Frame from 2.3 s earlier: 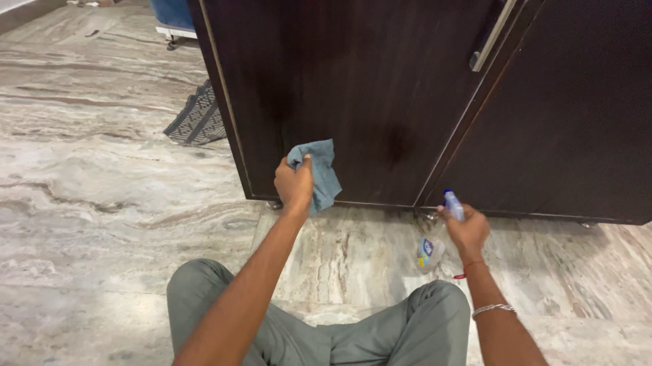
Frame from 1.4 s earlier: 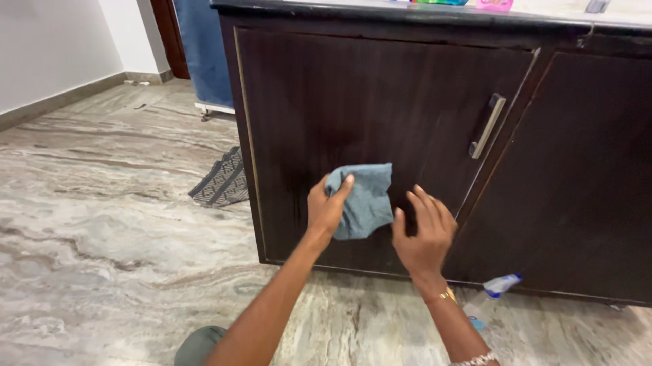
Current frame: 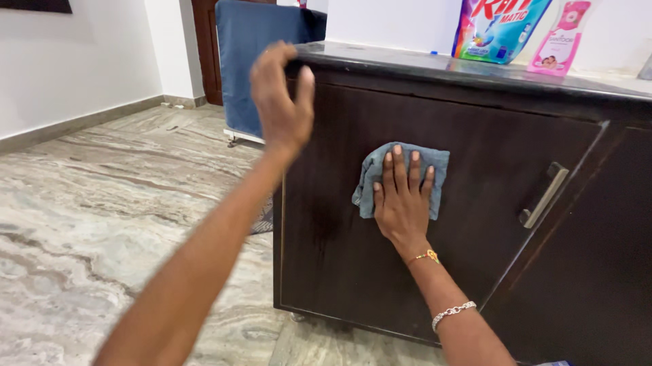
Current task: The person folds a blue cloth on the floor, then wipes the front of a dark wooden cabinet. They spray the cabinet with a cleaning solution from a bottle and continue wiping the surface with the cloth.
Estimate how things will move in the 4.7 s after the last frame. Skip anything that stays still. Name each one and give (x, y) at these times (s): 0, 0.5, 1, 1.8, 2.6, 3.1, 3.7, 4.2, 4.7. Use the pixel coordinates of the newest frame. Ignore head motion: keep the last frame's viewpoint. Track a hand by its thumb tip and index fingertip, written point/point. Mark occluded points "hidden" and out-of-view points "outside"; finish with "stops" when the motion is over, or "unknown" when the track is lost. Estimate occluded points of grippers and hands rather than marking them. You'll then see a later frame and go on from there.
blue cloth: (401, 179) (353, 132) (317, 110) (488, 142) (381, 130) (473, 138) (551, 148) (560, 141) (511, 159)
left hand: (308, 70)/(292, 51) (271, 34)/(297, 46) (280, 46)/(298, 49) (275, 45)/(290, 51) (277, 48)/(292, 55) (278, 49)/(290, 55) (286, 51)/(288, 58) (305, 50)/(289, 53) (303, 51)/(288, 52)
right hand: (377, 185)/(389, 155) (329, 142)/(333, 106) (300, 122)/(288, 87) (458, 154)/(467, 115) (365, 150)/(346, 131) (452, 157)/(435, 133) (519, 158)/(522, 126) (534, 127)/(583, 110) (492, 148)/(550, 138)

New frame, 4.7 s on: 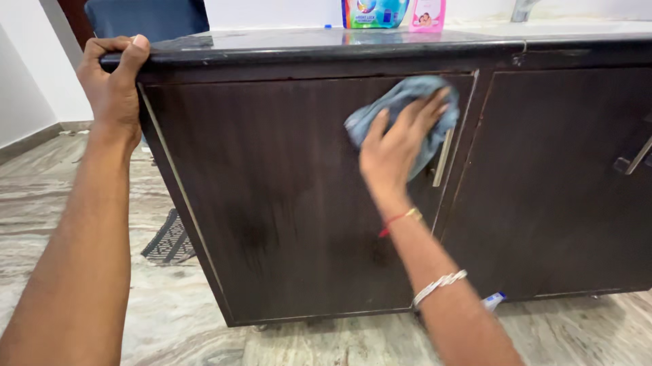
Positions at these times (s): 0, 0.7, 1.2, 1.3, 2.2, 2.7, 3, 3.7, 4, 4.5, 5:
blue cloth: (403, 122) (230, 107) (422, 126) (425, 128) (426, 140) (427, 129) (434, 113) (378, 121) (350, 181) (335, 219) (305, 94)
left hand: (141, 44)/(127, 48) (143, 44)/(129, 47) (142, 47)/(127, 52) (144, 47)/(129, 52) (146, 48)/(131, 53) (144, 45)/(127, 49) (142, 43)/(125, 48) (137, 45)/(124, 52) (138, 45)/(125, 50) (138, 47)/(126, 51) (116, 39)/(124, 45)
right hand: (384, 114)/(432, 93) (217, 135)/(203, 100) (402, 140)/(401, 112) (403, 141)/(404, 115) (409, 151)/(415, 119) (413, 139)/(415, 116) (412, 128)/(417, 92) (352, 138)/(359, 101) (330, 202)/(330, 166) (314, 236)/(318, 204) (277, 130)/(280, 81)

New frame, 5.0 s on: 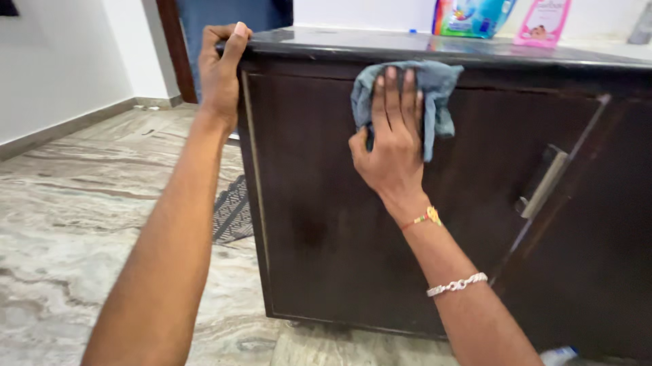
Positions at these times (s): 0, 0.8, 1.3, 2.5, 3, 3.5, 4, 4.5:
blue cloth: (405, 102) (282, 81) (296, 95) (369, 87) (255, 77) (356, 87) (264, 79) (306, 80)
left hand: (240, 30)/(241, 37) (203, 39)/(245, 32) (201, 43)/(235, 31) (216, 41)/(256, 33) (209, 39)/(248, 31) (226, 42)/(249, 33) (197, 26)/(246, 35) (191, 22)/(248, 33)
right hand: (367, 135)/(383, 86) (268, 119)/(248, 77) (316, 125)/(292, 102) (385, 133)/(341, 101) (266, 124)/(238, 97) (363, 126)/(334, 104) (261, 113)/(249, 102) (322, 114)/(287, 97)

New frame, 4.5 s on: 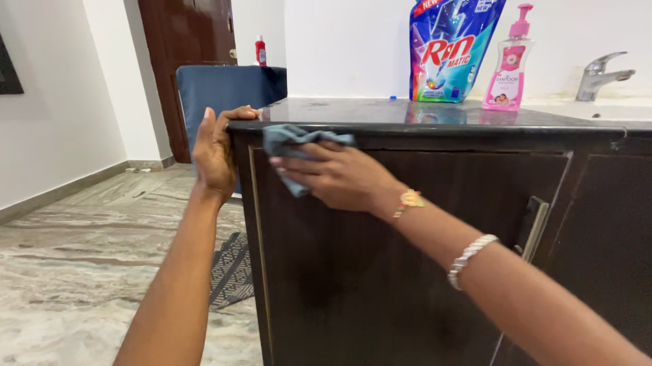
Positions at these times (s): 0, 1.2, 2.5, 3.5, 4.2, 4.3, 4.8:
blue cloth: (302, 155) (411, 155) (460, 155) (533, 168) (487, 165) (519, 165) (574, 199)
left hand: (200, 112)/(250, 117) (232, 112)/(247, 116) (271, 132)/(241, 113) (284, 146)/(249, 118) (277, 150)/(247, 123) stops
right hand: (317, 183)/(285, 169) (404, 181)/(379, 167) (442, 176)/(432, 161) (515, 179)/(508, 170) (477, 182)/(466, 178) (512, 179)/(498, 177) (563, 210)/(558, 188)

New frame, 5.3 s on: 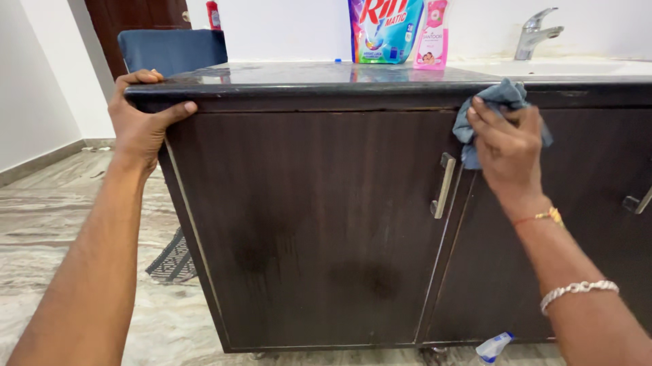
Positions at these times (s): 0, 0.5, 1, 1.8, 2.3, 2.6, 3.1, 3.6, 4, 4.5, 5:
blue cloth: (499, 120) (478, 175) (486, 137) (469, 138) (475, 114) (472, 121) (447, 122) (481, 121) (425, 121) (425, 126) (476, 129)
left hand: (195, 109)/(155, 81) (195, 110)/(155, 84) (194, 109)/(152, 81) (151, 73)/(145, 86) (156, 69)/(159, 62) (152, 66)/(153, 75) (265, 120)/(232, 90) (263, 103)/(217, 84) stops
right hand: (476, 126)/(468, 115) (464, 183)/(461, 161) (474, 145)/(472, 124) (455, 142)/(459, 128) (457, 120)/(455, 110) (454, 127)/(453, 117) (422, 133)/(417, 122) (462, 133)/(463, 122) (402, 133)/(400, 124) (420, 126)/(413, 114) (469, 125)/(467, 114)

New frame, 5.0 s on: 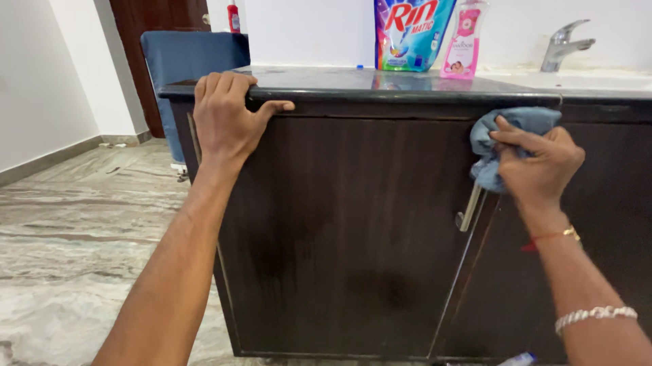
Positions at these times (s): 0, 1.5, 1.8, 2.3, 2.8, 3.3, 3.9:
blue cloth: (509, 142) (411, 141) (446, 143) (514, 154) (508, 176) (505, 190) (442, 144)
right hand: (502, 138)/(501, 127) (396, 137)/(394, 137) (434, 141)/(428, 132) (502, 147)/(506, 145) (496, 158)/(494, 163) (496, 178)/(499, 177) (423, 125)/(430, 123)

